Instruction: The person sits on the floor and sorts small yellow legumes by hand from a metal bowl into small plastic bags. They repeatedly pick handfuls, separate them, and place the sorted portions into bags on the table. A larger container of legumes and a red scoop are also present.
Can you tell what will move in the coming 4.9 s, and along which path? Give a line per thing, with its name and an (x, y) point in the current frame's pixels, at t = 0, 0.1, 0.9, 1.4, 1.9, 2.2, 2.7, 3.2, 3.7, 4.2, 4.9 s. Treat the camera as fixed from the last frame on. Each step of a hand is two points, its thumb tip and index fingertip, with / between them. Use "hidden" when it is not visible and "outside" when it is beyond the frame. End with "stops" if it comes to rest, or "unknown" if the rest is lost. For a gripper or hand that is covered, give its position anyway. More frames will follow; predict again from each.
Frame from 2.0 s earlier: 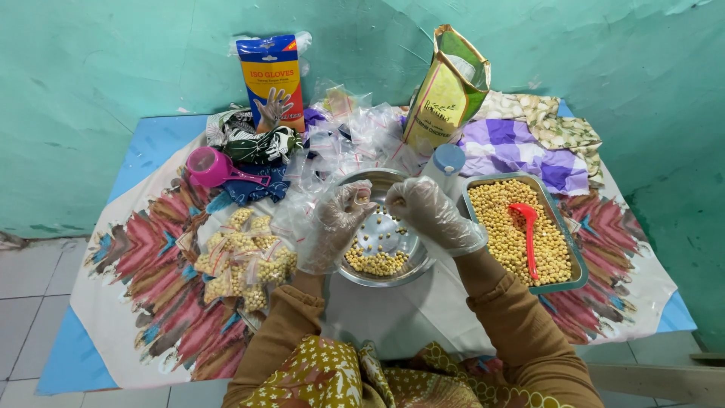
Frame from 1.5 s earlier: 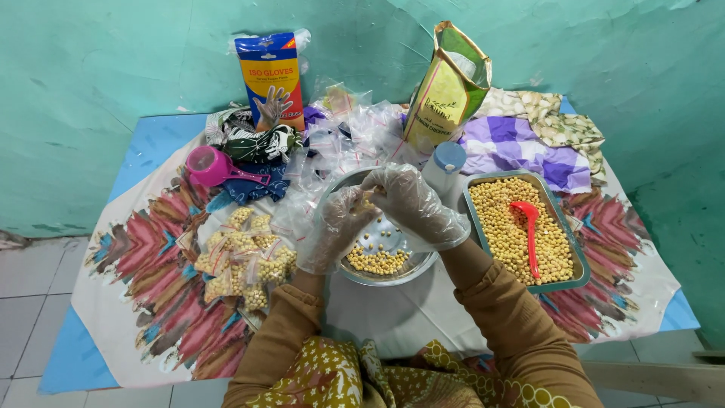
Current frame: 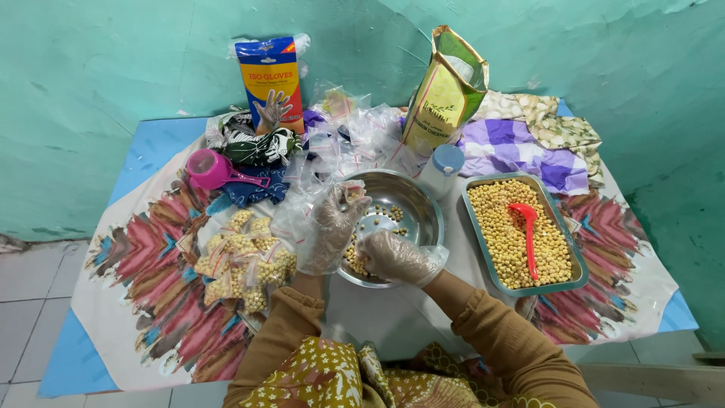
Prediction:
small clear zip bag of soybeans: (355, 194) (355, 194) (359, 198) (368, 207) (362, 206) (369, 207) (376, 221) (361, 233) (296, 236) (226, 235) (223, 236)
left hand: (369, 198)/(358, 189) (369, 198)/(358, 188) (373, 205)/(364, 193) (387, 216)/(378, 205) (375, 210)/(371, 207) (383, 212)/(379, 198) (387, 216)/(386, 209) (357, 211)/(365, 212) (302, 234)/(294, 222) (230, 232)/(226, 224) (235, 228)/(228, 223)
right hand: (362, 264)/(364, 257) (365, 265)/(362, 259) (382, 236)/(380, 235) (374, 198)/(363, 192) (363, 205)/(364, 198) (375, 208)/(374, 202) (378, 218)/(376, 205) (359, 221)/(360, 221) (297, 218)/(299, 221) (245, 217)/(252, 214) (225, 232)/(237, 233)

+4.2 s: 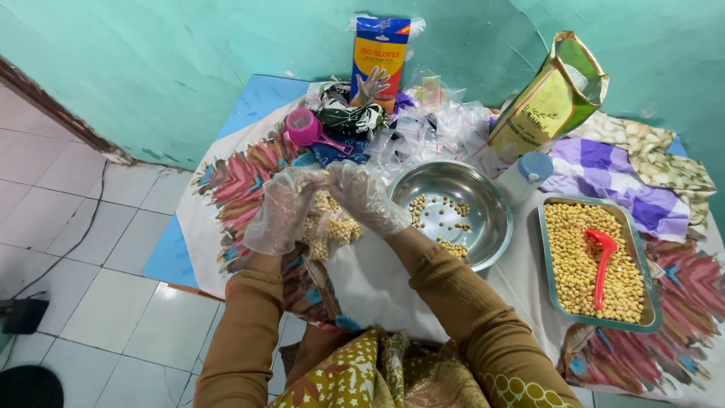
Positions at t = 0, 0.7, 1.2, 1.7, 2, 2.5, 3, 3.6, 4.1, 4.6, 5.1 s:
small clear zip bag of soybeans: hidden hidden hidden (369, 143) (375, 138) (438, 171) (447, 176) (439, 180) (443, 178) (433, 174) (434, 176)
left hand: (325, 181)/(325, 173) (323, 181)/(316, 176) (336, 159)/(331, 155) (383, 136)/(379, 135) (376, 132)/(373, 129) (437, 162)/(438, 164) (446, 176)/(446, 174) (447, 200)/(442, 175) (446, 192)/(445, 166) stops
right hand: (335, 173)/(341, 172) (314, 182)/(322, 186) (336, 186)/(336, 177) (401, 130)/(391, 129) (375, 143)/(378, 140) (444, 167)/(443, 158) (448, 178)/(452, 164) (442, 187)/(439, 179) (458, 170)/(454, 166) (442, 265)/(447, 240) (410, 244)/(415, 234)

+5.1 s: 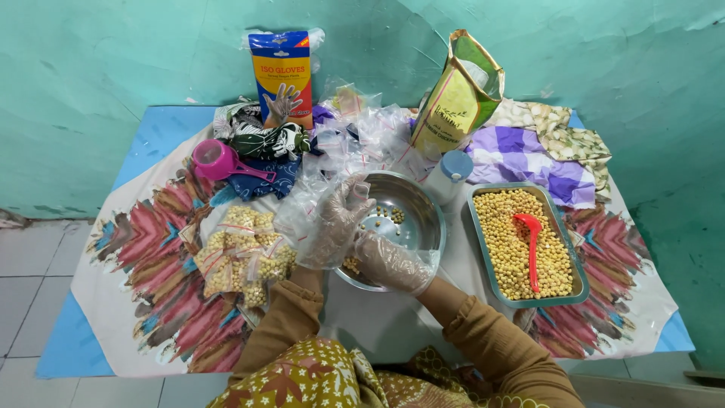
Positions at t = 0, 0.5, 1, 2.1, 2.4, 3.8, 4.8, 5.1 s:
small clear zip bag of soybeans: (359, 193) (361, 195) (372, 201) (371, 201) (356, 194) (365, 198) (367, 204) (360, 194)
left hand: (378, 203)/(367, 177) (381, 208)/(374, 185) (402, 210)/(394, 184) (380, 215)/(378, 203) (376, 201)/(366, 179) (381, 207)/(372, 185) (389, 209)/(386, 193) (377, 203)/(368, 180)
right hand: (354, 260)/(358, 248) (371, 245)/(368, 243) (374, 200)/(371, 192) (371, 203)/(370, 184) (373, 225)/(375, 205) (377, 206)/(378, 203) (378, 190)/(361, 183) (383, 203)/(374, 189)

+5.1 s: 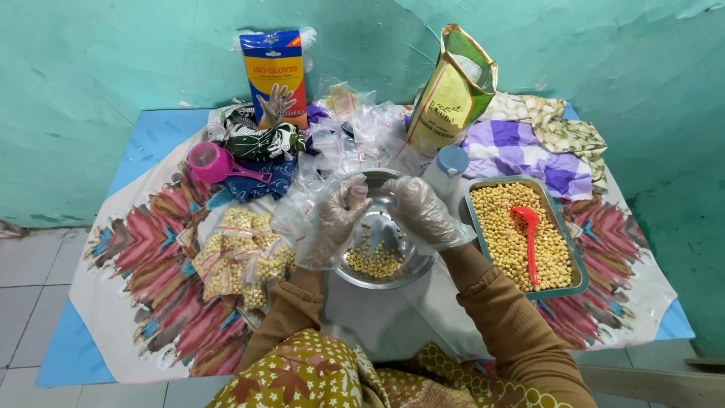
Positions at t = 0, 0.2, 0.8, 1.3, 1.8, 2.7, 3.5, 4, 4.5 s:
left hand: (373, 201)/(363, 179) (367, 199)/(357, 180) (366, 196)/(354, 174) (366, 197)/(353, 173) (379, 199)/(370, 178) (386, 204)/(380, 191) (382, 196)/(379, 187) (359, 190)/(350, 179) (367, 195)/(356, 177)
right hand: (379, 201)/(370, 187) (401, 234)/(393, 216) (365, 265)/(368, 250) (358, 265)/(356, 255) (379, 231)/(374, 229) (368, 198)/(358, 190) (374, 190)/(364, 183) (357, 277)/(362, 255) (361, 265)/(367, 261)

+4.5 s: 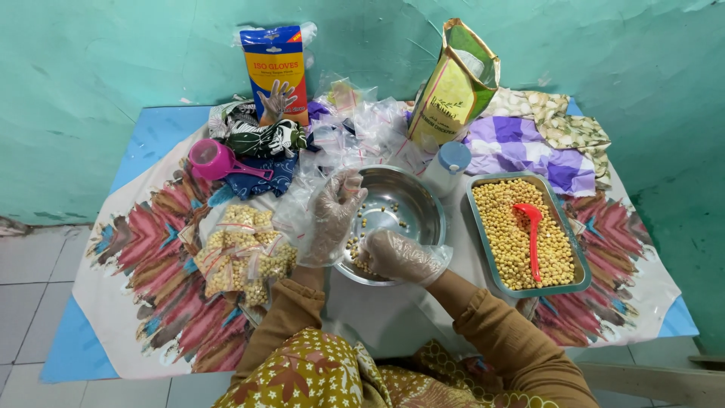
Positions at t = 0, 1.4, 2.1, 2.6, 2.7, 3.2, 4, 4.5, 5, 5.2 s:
small clear zip bag of soybeans: (351, 186) (366, 202) (356, 187) (356, 188) (357, 187) (362, 191) (366, 201) (368, 201) (356, 189) (353, 186)
left hand: (368, 191)/(357, 173) (395, 211)/(387, 194) (373, 193)/(363, 180) (373, 192)/(363, 179) (375, 193)/(364, 179) (378, 197)/(369, 182) (388, 206)/(382, 185) (393, 210)/(389, 190) (373, 191)/(365, 181) (375, 189)/(364, 179)
right hand: (362, 261)/(369, 257) (378, 189)/(365, 181) (377, 261)/(382, 241) (360, 261)/(360, 254) (364, 261)/(363, 257) (387, 226)/(384, 225) (371, 199)/(367, 188) (381, 189)/(368, 187) (381, 238)/(379, 224) (361, 266)/(370, 248)

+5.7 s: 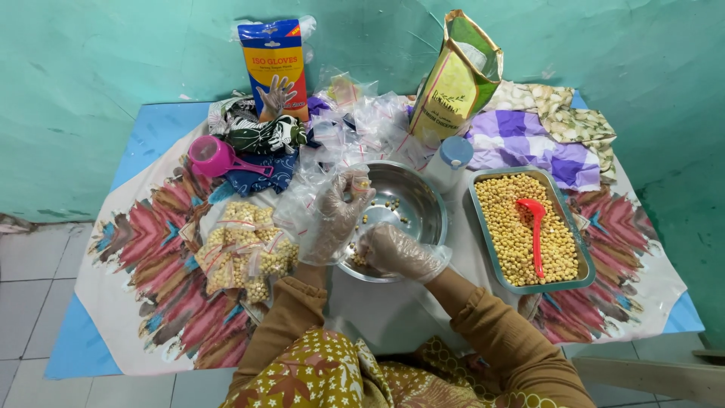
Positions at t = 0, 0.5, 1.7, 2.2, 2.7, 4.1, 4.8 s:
small clear zip bag of soybeans: (359, 185) (367, 192) (353, 183) (349, 180) (361, 186) (365, 199) (364, 220)
left hand: (377, 191)/(366, 176) (381, 197)/(372, 178) (372, 187)/(363, 177) (367, 184)/(354, 173) (379, 193)/(368, 179) (381, 209)/(381, 189) (375, 214)/(374, 208)
right hand: (363, 258)/(366, 252) (383, 196)/(376, 192) (385, 220)/(381, 208) (356, 255)/(362, 249) (385, 213)/(383, 210) (373, 204)/(374, 196) (371, 215)/(372, 209)

